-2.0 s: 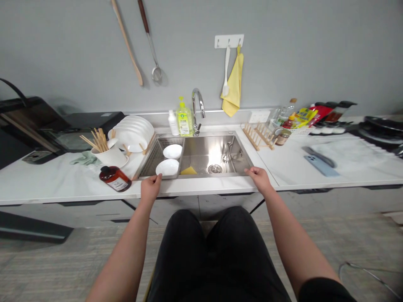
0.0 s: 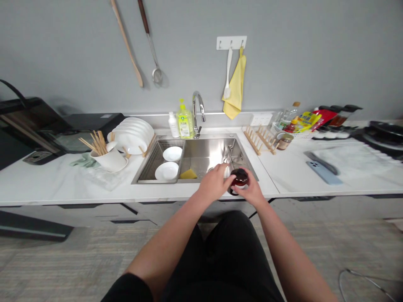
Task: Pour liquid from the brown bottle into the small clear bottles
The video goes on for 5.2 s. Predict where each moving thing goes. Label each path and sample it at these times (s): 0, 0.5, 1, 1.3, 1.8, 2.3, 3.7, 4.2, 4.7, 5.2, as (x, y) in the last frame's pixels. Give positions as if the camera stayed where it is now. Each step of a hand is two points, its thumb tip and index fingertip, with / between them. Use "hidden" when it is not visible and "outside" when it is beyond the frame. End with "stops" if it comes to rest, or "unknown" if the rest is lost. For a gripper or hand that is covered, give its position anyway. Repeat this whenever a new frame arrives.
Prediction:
brown bottle with white label: (238, 180) (266, 181) (276, 179) (274, 176) stops
small clear square bottle: (111, 181) (111, 181) (102, 182) (128, 184) (210, 214) (205, 217) (210, 224) (211, 220) (211, 221) (211, 211)
white pump top with tube: hidden hidden (100, 181) (125, 182) (206, 200) (202, 211) (196, 213) (191, 202) (188, 203) (172, 202)
black screw cap: (241, 174) (274, 172) (285, 171) (283, 167) stops
left hand: (229, 175)/(225, 167) (113, 181)/(96, 180) (112, 182)/(98, 183) (139, 185)/(125, 183) (205, 216)/(205, 197) (208, 218)/(201, 201) (203, 216)/(196, 200) (197, 206)/(190, 190) (193, 206)/(187, 191) (173, 204)/(169, 200)
right hand: (231, 187)/(238, 169) (259, 185)/(274, 169) (265, 182)/(283, 170) (280, 180)/(302, 172) (202, 226)/(206, 192) (203, 232)/(205, 202) (206, 238)/(209, 206) (207, 234)/(210, 204) (209, 233)/(211, 204) (211, 221)/(216, 200)

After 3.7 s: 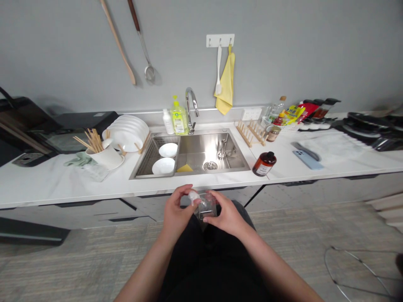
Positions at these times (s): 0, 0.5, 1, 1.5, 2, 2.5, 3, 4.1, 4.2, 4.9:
brown bottle with white label: (264, 164) (264, 164) (264, 164) (264, 164) (264, 164) (264, 164) (264, 164) (264, 164) (268, 166) (226, 257)
small clear square bottle: (207, 206) (207, 203) (207, 204) (207, 197) (234, 175) stops
white pump top with tube: (193, 196) (188, 187) (185, 188) (171, 189) (118, 182) (116, 177) hidden hidden hidden hidden
black screw cap: (271, 155) (271, 155) (271, 155) (271, 155) (271, 155) (271, 155) (271, 155) (270, 155) (274, 156) (220, 250)
left hand: (200, 198)/(193, 186) (193, 189)/(187, 177) (191, 190)/(184, 178) (172, 191)/(168, 188) (118, 177)/(115, 178) (120, 174)/(114, 173) (164, 172)/(161, 166) (163, 171)/(160, 168) (163, 171)/(160, 167) (223, 242)/(235, 221)
right hand: (203, 220)/(205, 191) (204, 217)/(206, 190) (206, 216)/(207, 191) (208, 205)/(211, 187) (229, 180)/(237, 169) (233, 181)/(244, 163) (232, 181)/(243, 165) (256, 167)/(266, 162) (259, 169)/(268, 164) (218, 278)/(211, 225)

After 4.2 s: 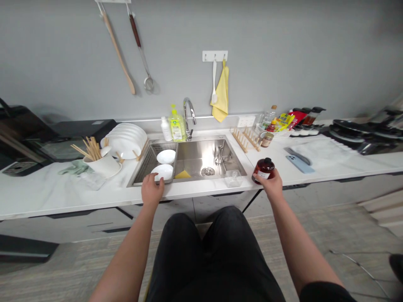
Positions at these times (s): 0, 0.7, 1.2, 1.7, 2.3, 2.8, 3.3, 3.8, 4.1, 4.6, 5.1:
brown bottle with white label: (263, 171) (225, 258) (223, 255) (225, 262) (221, 248) (221, 241) (223, 228) (226, 213) (222, 214) (200, 220) (178, 228)
black screw cap: (268, 162) (217, 237) (216, 237) (215, 249) (206, 231) (200, 219) (138, 201) (107, 192) stops
left hand: (161, 178)/(159, 174) (223, 245)/(234, 224) (221, 246)/(217, 221) (225, 257)/(218, 227) (212, 231)/(207, 219) (202, 228)/(199, 214) (142, 201)/(137, 198) (110, 193)/(101, 192) (144, 207)/(138, 202) (210, 230)/(198, 207) (188, 233)/(175, 215)
right hand: (254, 174)/(263, 169) (219, 283)/(211, 230) (211, 269)/(212, 229) (213, 276)/(214, 235) (212, 266)/(214, 228) (211, 258)/(216, 220) (215, 241)/(221, 213) (218, 223)/(223, 205) (214, 225)/(219, 203) (193, 235)/(197, 208) (226, 207)/(227, 194)

